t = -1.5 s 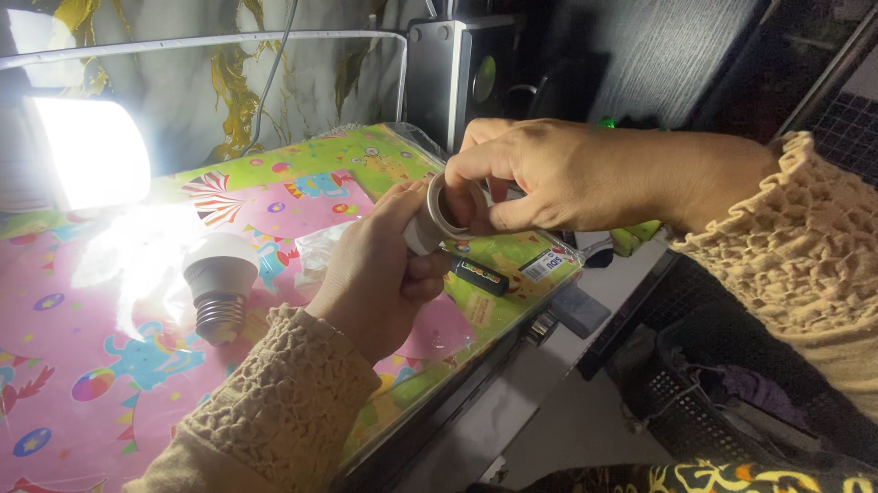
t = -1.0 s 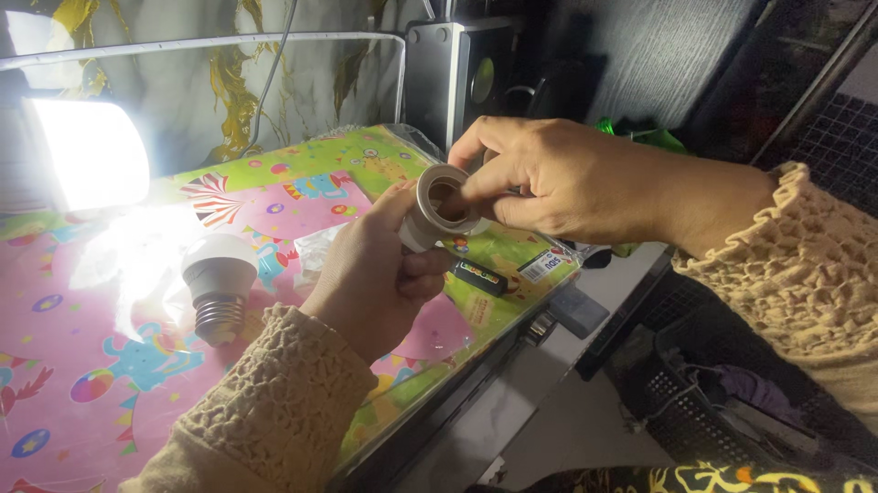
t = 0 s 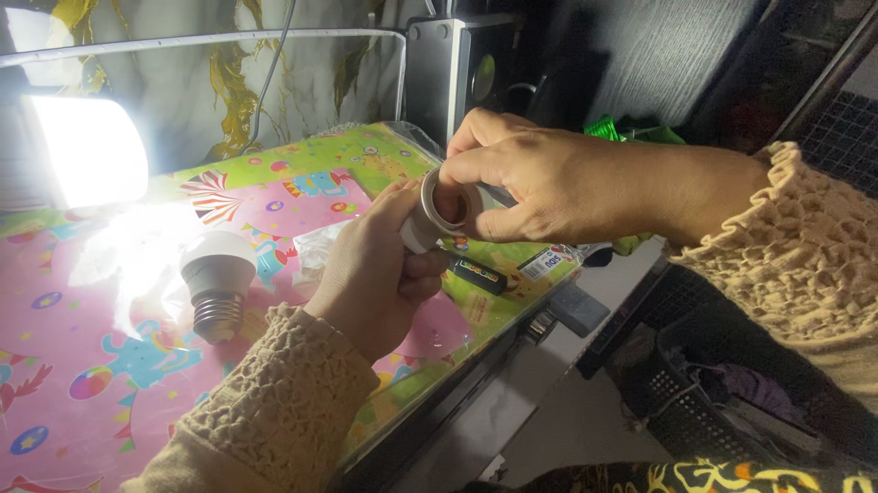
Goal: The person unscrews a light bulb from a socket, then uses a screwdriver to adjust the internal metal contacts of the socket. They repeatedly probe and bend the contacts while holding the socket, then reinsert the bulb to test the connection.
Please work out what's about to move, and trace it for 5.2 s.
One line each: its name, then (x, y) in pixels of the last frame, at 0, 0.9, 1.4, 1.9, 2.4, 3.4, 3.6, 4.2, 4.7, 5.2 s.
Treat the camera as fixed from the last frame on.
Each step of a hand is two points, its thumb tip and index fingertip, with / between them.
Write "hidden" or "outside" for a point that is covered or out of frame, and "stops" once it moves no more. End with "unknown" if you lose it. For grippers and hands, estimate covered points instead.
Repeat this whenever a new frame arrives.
white light bulb socket: (439, 210) (442, 211) (431, 203) (442, 210) (442, 209) (439, 186) (444, 187) (448, 194) (451, 184) (436, 179)
left hand: (419, 186)/(431, 193) (427, 189)/(446, 187) (410, 185)/(424, 193) (426, 188)/(443, 186) (427, 169)/(449, 194) (465, 203)/(454, 175) (470, 205)/(460, 181) (468, 212)/(463, 189) (435, 189)/(451, 169) (427, 176)/(429, 172)
right hand: (475, 233)/(449, 212) (477, 239)/(467, 223) (467, 242)/(438, 219) (469, 242)/(458, 220) (470, 234)/(468, 221) (471, 222)/(474, 207) (480, 223)/(476, 207) (481, 225)/(473, 210) (506, 217)/(449, 202) (491, 142)/(461, 129)

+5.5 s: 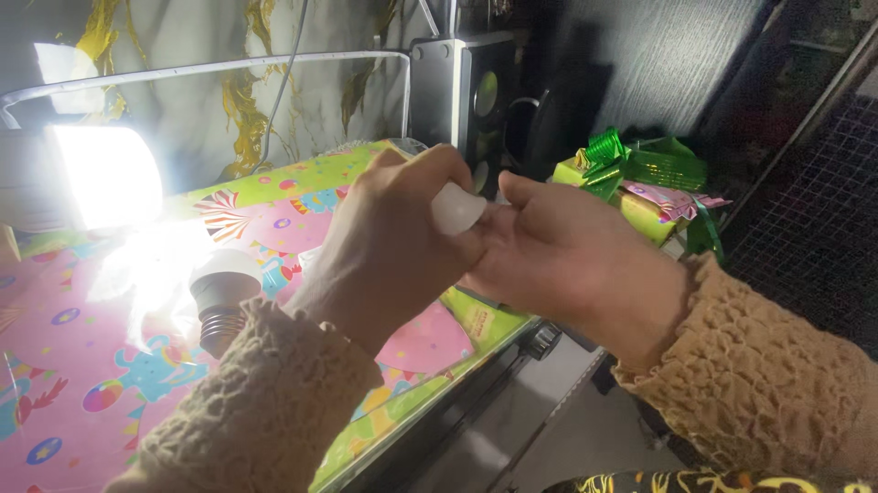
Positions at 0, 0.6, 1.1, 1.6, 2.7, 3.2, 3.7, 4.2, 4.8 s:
white light bulb socket: (456, 208) (397, 178) (373, 182) (414, 201) (433, 216) (442, 235) (458, 268) (467, 284) (465, 281)
left hand: (474, 236)/(456, 188) (423, 194)/(410, 164) (343, 167)/(389, 166) (380, 164)/(426, 195) (394, 175)/(447, 202) (409, 193)/(461, 234) (430, 220)/(480, 263) (438, 239)/(482, 273) (438, 237)/(483, 275)
right hand: (500, 181)/(437, 191) (446, 213)/(402, 218) (421, 257)/(407, 255) (494, 163)/(491, 168) (491, 245)/(460, 226) (524, 152)/(528, 170) (548, 257)/(508, 247) (542, 278)/(486, 295) (530, 282)/(480, 293)

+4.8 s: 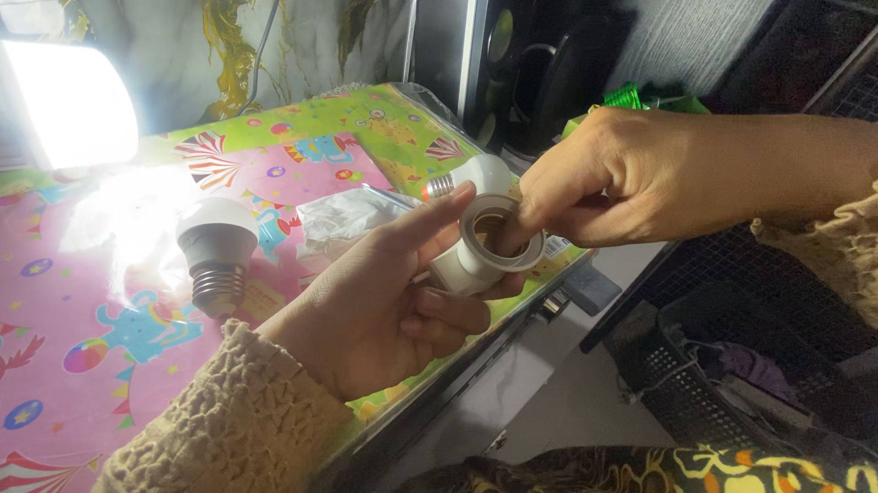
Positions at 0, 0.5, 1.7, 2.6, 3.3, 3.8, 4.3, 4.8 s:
white light bulb socket: (488, 244) (487, 236) (530, 238) (509, 218) (489, 199) (483, 202) (504, 205) (506, 205)
left hand: (461, 194)/(507, 238) (456, 181)/(511, 235) (513, 191)/(540, 216) (489, 171)/(506, 211) (455, 159)/(480, 179) (453, 157)/(474, 183) (471, 174)/(496, 177) (470, 174)/(499, 175)
right hand: (558, 246)/(503, 257) (561, 174)/(550, 179) (551, 242)/(535, 244) (607, 201)/(546, 208) (574, 203)/(503, 196) (584, 216)/(506, 207) (596, 220)/(528, 228) (599, 212)/(519, 212)

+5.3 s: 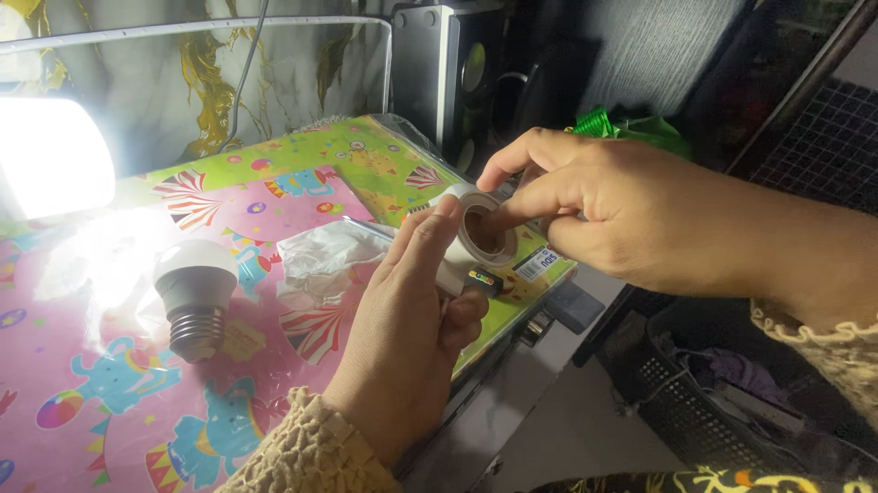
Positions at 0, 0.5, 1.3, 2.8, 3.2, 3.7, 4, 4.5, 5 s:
white light bulb socket: (476, 238) (476, 239) (483, 236) (492, 243) (490, 243) (491, 252) (491, 250) (440, 223) (405, 223)
black-handled screwdriver: (480, 278) (480, 278) (480, 278) (480, 278) (480, 278) (481, 274) (482, 272) (483, 269) (603, 137)
left hand: (444, 210)/(462, 208) (441, 207)/(462, 210) (449, 202)/(466, 209) (464, 201)/(488, 219) (463, 205)/(482, 229) (469, 215)/(484, 246) (463, 209)/(477, 240) (402, 196)/(432, 207) (360, 193)/(398, 181)
right hand: (553, 234)/(491, 240) (568, 243)/(496, 247) (566, 218)/(505, 225) (550, 230)/(522, 249) (558, 228)/(537, 251) (542, 246)/(539, 263) (553, 210)/(520, 222) (477, 290)/(486, 264) (678, 84)/(637, 108)

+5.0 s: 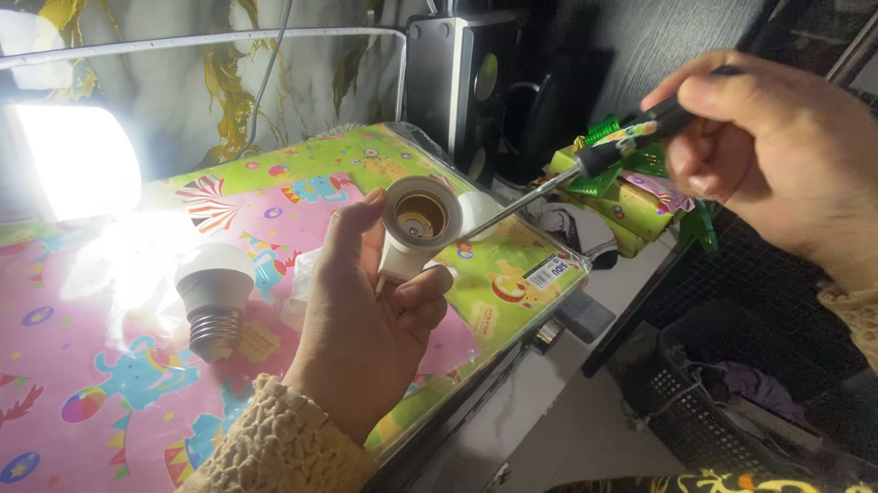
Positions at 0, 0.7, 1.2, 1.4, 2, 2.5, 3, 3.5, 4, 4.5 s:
white light bulb socket: (417, 226) (432, 231) (443, 235) (449, 238) (440, 238) (447, 241) (460, 244) stops
black-handled screwdriver: (615, 144) (539, 230) (622, 90) (564, 102) (572, 97) (569, 80) (559, 71) (555, 79) (558, 75) (552, 67)
left hand: (374, 196)/(411, 185) (392, 207)/(418, 212) (409, 207)/(430, 218) (416, 212)/(431, 224) (403, 213)/(437, 212) (411, 212)/(445, 218) (427, 215)/(454, 219) (428, 221)/(452, 222) (428, 218)/(455, 218) (432, 214)/(447, 223)
right hand: (689, 92)/(648, 114) (537, 217)/(508, 233) (590, 107)/(572, 115) (526, 129)/(524, 128) (542, 115)/(533, 115) (546, 93)/(536, 94) (532, 96)/(518, 93) (529, 106)/(521, 112) (533, 108)/(518, 115) (520, 104)/(526, 104)

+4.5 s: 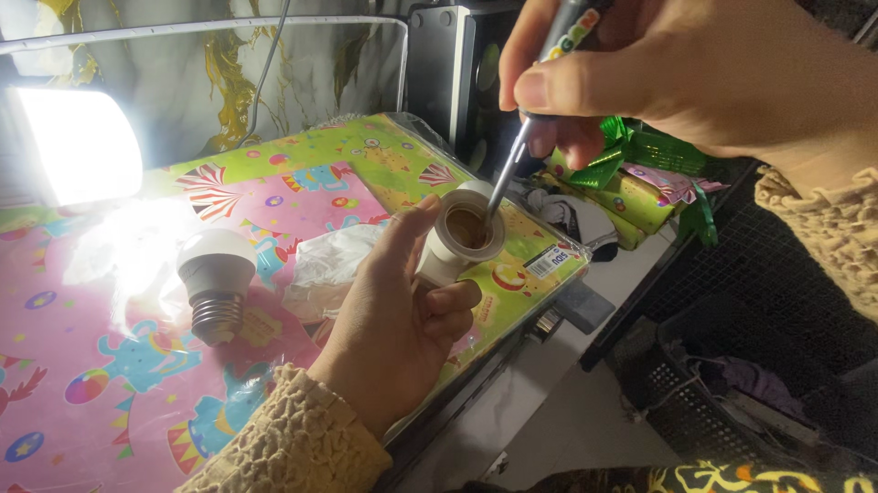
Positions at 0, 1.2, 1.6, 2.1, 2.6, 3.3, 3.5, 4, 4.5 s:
white light bulb socket: (461, 237) (419, 229) (398, 238) (432, 222) (451, 221) (453, 217) (457, 218) (457, 217) (464, 220)
black-handled screwdriver: (557, 55) (512, 260) (491, 309) stops
left hand: (433, 207)/(448, 216) (378, 207)/(411, 210) (360, 212)/(391, 216) (398, 194)/(409, 219) (417, 197)/(431, 197) (416, 192)/(435, 187) (422, 188)/(443, 183) (426, 186)/(442, 199) (434, 192)/(444, 204)
right hand: (523, 93)/(530, 94) (492, 274)/(457, 241) (479, 234)/(447, 229) (441, 228)/(455, 217) (459, 229)/(452, 221) (513, 185)/(467, 188) (495, 210)/(462, 203) (508, 236)/(471, 226) (530, 246)/(473, 222)

